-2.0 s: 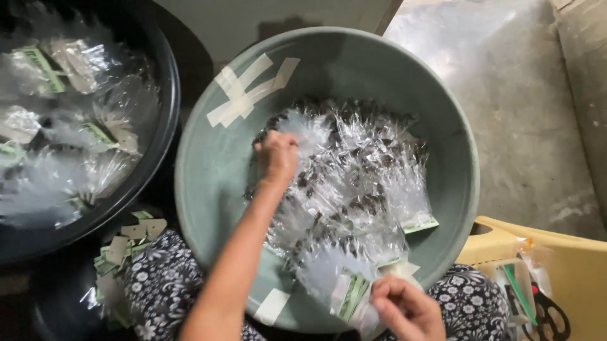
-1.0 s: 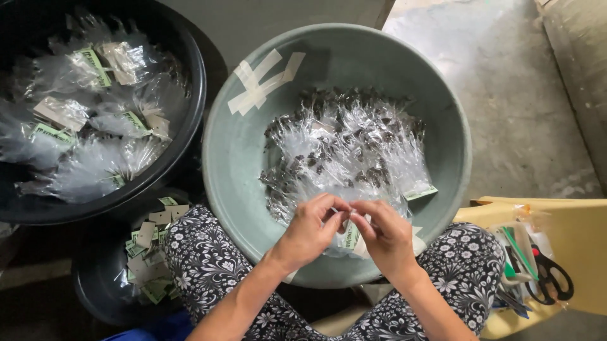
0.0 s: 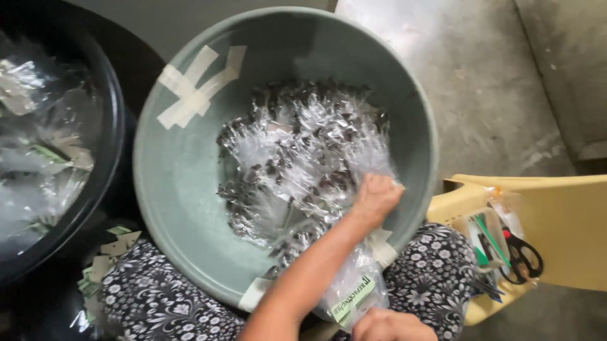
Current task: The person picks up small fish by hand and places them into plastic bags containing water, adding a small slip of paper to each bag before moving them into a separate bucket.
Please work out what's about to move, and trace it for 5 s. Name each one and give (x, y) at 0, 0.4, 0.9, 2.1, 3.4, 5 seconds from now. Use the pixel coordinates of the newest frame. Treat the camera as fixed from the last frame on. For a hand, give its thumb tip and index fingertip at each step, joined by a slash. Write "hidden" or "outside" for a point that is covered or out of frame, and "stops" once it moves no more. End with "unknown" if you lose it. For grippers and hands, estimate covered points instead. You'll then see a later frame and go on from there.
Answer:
bundle of clear packets with green labels: (346, 284) (334, 265) (319, 279) (320, 240) (297, 279) (339, 259)
clear packet with paper label: (374, 163) (330, 142) (333, 223) hidden hidden hidden
clear packet with paper label: hidden hidden hidden (285, 112) (292, 217) hidden
clear packet with paper label: hidden hidden hidden hidden (357, 199) (356, 155)
left hand: (390, 193)/(392, 193) (309, 146)/(314, 131) (326, 240)/(337, 227) (274, 117)/(291, 115) (291, 244)/(301, 225) (372, 182)/(375, 180)
right hand: outside (376, 289)/(371, 287) (335, 243)/(331, 247) (369, 266)/(370, 270) (308, 229)/(304, 236) (370, 292)/(353, 297)

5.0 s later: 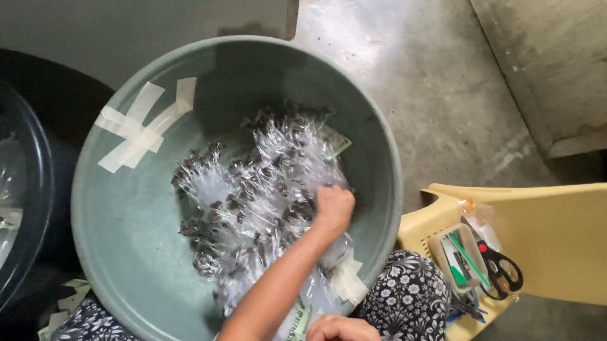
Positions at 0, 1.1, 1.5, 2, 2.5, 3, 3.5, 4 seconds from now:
bundle of clear packets with green labels: (299, 308) outside outside (304, 314) (288, 293) (266, 299) (258, 327) (259, 339)
clear packet with paper label: (324, 177) (273, 272) (274, 294) hidden hidden hidden hidden hidden
clear packet with paper label: (321, 138) (321, 138) (321, 138) (321, 138) (307, 135) (217, 178) (228, 298) (228, 336)
left hand: (342, 205)/(345, 202) (259, 307)/(277, 280) (265, 312)/(266, 310) (315, 283)/(315, 272) (326, 152)/(329, 152) (207, 182)/(212, 177) (255, 286)/(267, 266) (253, 298)/(253, 294)
right hand: outside (277, 300)/(276, 305) (276, 316)/(273, 302) (326, 279)/(323, 273) (302, 298)/(302, 296) (291, 289)/(289, 288) (271, 271)/(266, 277) (262, 297)/(252, 298)

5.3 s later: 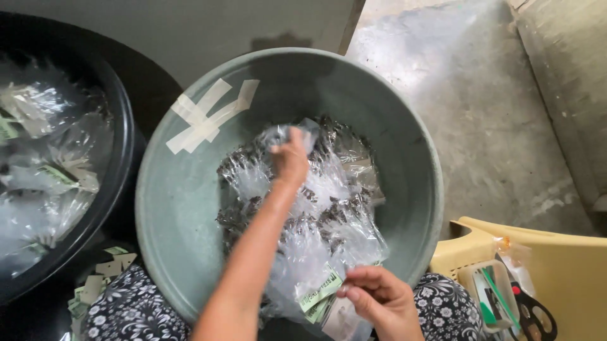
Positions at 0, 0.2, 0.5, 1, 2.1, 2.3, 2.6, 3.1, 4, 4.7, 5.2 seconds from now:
bundle of clear packets with green labels: (308, 279) (310, 288) (300, 287) (274, 311) (248, 319) (265, 302) (248, 340) (274, 297) (285, 294) (269, 302) (262, 306)
clear packet with paper label: (292, 136) (274, 136) (275, 191) (280, 236) hidden hidden hidden hidden hidden hidden hidden
left hand: (297, 146)/(298, 139) (268, 138)/(265, 135) (264, 209)/(266, 195) (274, 260)/(286, 246) (272, 336)/(251, 259) (271, 335)/(250, 241) (281, 300)/(290, 298) (283, 276)/(284, 279) (296, 276)/(298, 281) (279, 262)/(288, 269) (273, 282)/(280, 281)
right hand: (348, 293)/(347, 275) (347, 280)/(344, 275) (336, 249)/(334, 247) (287, 247)/(283, 251) (271, 260)/(264, 267) (263, 261)/(259, 272) (234, 271)/(239, 285) (304, 210)/(289, 221) (319, 237)/(318, 230) (286, 272)/(277, 269) (269, 278)/(266, 286)

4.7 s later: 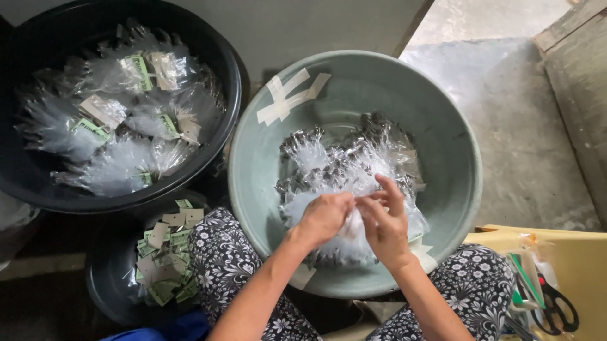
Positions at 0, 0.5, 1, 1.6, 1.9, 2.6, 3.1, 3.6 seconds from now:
bundle of clear packets with green labels: (341, 232) (341, 229) (331, 216) (328, 223) (327, 224) (330, 225) (330, 225) (329, 231)
left hand: (349, 205)/(352, 215) (347, 216)/(349, 219) (338, 202)/(346, 200) (343, 201)/(339, 198) (344, 217)/(339, 197) (348, 215)/(346, 217) (346, 229)/(347, 226) (339, 231)/(338, 236)
right hand: (364, 203)/(358, 199) (358, 199)/(353, 206) (351, 201)/(348, 203) (344, 216)/(339, 214) (342, 217)/(337, 224) (352, 214)/(350, 212) (353, 222)/(349, 222) (360, 210)/(354, 206)

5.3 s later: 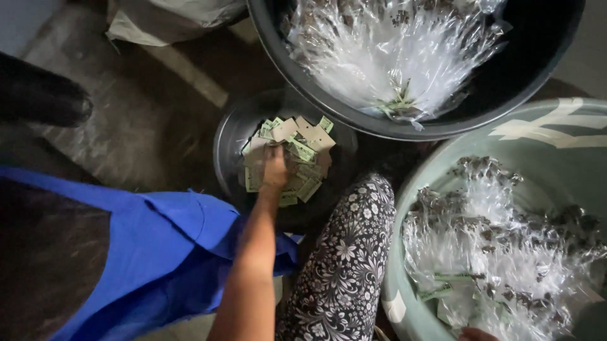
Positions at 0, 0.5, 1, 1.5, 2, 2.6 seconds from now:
thin clear plastic tie strip: hidden (311, 165) outside outside outside outside
left hand: (286, 163)/(279, 146) (312, 163)/(314, 159) outside outside outside outside

